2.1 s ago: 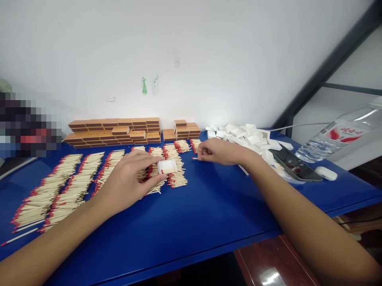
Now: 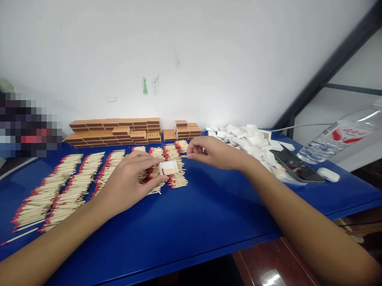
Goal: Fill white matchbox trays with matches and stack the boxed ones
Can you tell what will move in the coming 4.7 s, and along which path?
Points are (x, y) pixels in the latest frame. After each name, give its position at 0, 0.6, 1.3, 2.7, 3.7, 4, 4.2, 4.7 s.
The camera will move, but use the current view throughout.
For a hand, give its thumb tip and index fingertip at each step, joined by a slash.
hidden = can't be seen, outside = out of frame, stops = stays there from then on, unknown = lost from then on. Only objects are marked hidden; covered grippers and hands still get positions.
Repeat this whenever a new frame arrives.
small bunch of red-tipped matches: (186, 156) (170, 169) hidden hidden hidden hidden hidden hidden
right hand: (190, 157)/(192, 158) (176, 168)/(177, 171) (207, 155)/(205, 155) (202, 157)/(201, 156) (189, 150)/(190, 153) (202, 154)/(202, 154) stops

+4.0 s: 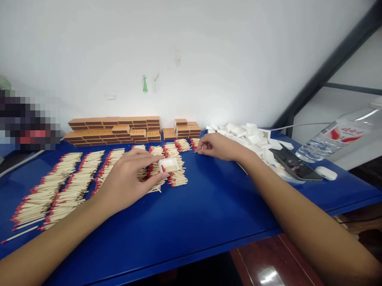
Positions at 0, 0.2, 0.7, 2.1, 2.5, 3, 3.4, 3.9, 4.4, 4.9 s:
right hand: (202, 153)/(202, 153) (200, 153)/(201, 154) (201, 154)/(203, 153) (193, 147)/(192, 150) (204, 152)/(204, 153) (206, 155)/(204, 156) (206, 155)/(205, 156) (205, 154)/(204, 155) (204, 153)/(204, 154) (201, 152)/(201, 153)

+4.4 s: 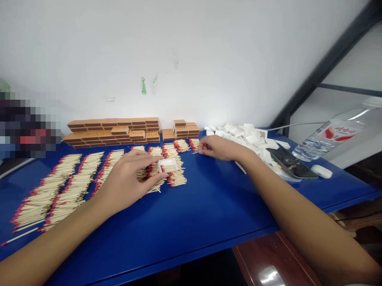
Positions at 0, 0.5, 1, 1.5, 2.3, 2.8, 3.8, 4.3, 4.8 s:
small bunch of red-tipped matches: (197, 153) (197, 153) (198, 152) (177, 157) hidden hidden hidden hidden hidden
small bunch of red-tipped matches: hidden hidden hidden hidden hidden (198, 151) (177, 158) (169, 165) hidden
right hand: (202, 153)/(202, 154) (199, 152)/(199, 153) (203, 151)/(202, 152) (183, 154)/(185, 156) (202, 144)/(201, 146) (201, 152)/(203, 153) (184, 158)/(186, 160) (174, 163)/(175, 166) (179, 162)/(182, 163)

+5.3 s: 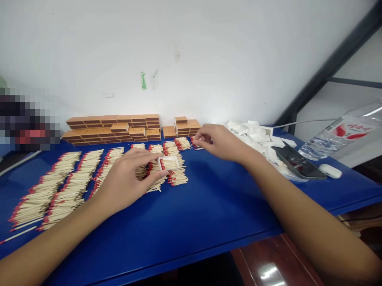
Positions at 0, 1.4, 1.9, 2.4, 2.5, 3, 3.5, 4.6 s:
small bunch of red-tipped matches: (198, 148) (194, 150) (169, 160) hidden hidden hidden hidden hidden
small bunch of red-tipped matches: hidden hidden hidden (197, 146) (197, 146) (198, 146) (199, 147) (178, 157)
right hand: (197, 143)/(198, 145) (196, 149)/(198, 151) (176, 157)/(177, 160) (203, 148)/(203, 150) (202, 148)/(202, 149) (204, 146)/(204, 147) (205, 148)/(205, 149) (183, 156)/(187, 160)

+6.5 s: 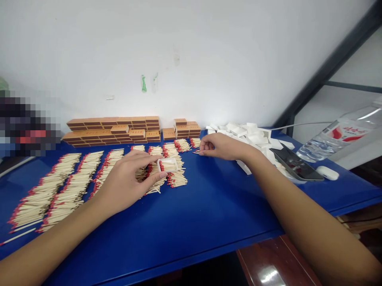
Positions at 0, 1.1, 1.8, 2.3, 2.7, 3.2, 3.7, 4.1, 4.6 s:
small bunch of red-tipped matches: (198, 153) (197, 154) (193, 154) (169, 167) hidden hidden hidden hidden hidden
small bunch of red-tipped matches: hidden hidden hidden hidden (199, 150) (199, 153) (200, 154) (197, 154) (173, 161)
right hand: (201, 154)/(202, 154) (196, 157)/(200, 154) (193, 154)/(198, 155) (172, 167)/(176, 167) (205, 150)/(205, 150) (203, 155)/(204, 155) (203, 155)/(204, 154) (200, 154)/(201, 155) (179, 159)/(181, 161)

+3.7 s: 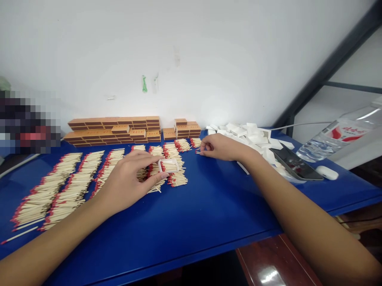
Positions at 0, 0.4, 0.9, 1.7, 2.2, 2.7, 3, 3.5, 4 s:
small bunch of red-tipped matches: (200, 153) (197, 154) (174, 161) hidden hidden hidden hidden hidden hidden
right hand: (204, 155)/(204, 154) (200, 154)/(201, 155) (180, 159)/(181, 161) (201, 151)/(202, 152) (204, 148)/(203, 148) (204, 149)/(204, 149) (207, 150)/(206, 150) (206, 147)/(207, 148) (205, 149)/(204, 151)

